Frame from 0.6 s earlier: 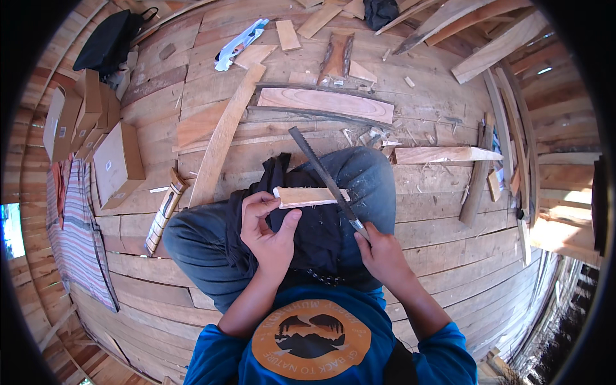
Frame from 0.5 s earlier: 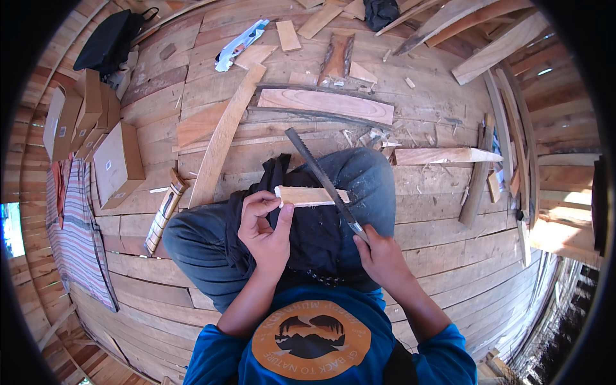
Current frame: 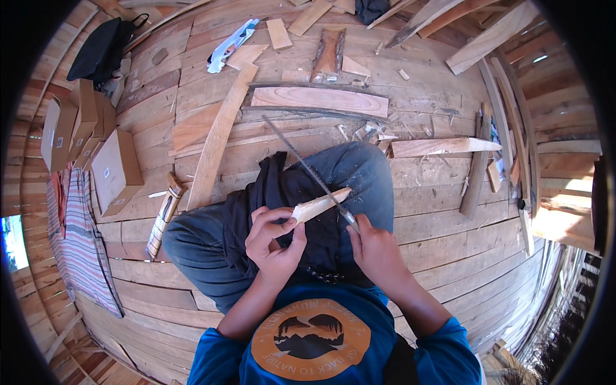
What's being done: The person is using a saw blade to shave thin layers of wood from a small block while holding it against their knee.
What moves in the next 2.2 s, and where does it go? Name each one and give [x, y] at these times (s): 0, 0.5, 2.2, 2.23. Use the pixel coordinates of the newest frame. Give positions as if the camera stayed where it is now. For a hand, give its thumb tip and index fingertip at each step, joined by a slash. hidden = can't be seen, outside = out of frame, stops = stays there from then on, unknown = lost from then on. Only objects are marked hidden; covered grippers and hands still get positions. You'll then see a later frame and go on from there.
long dark saw blade knife: [314, 174] [337, 166] [329, 167] [326, 168]
left hand: [301, 224]/[292, 224] [318, 235]/[306, 241] [309, 232]/[296, 243] [311, 232]/[298, 243]
right hand: [349, 229]/[356, 225] [362, 222]/[368, 217] [358, 229]/[363, 224] [356, 232]/[362, 226]

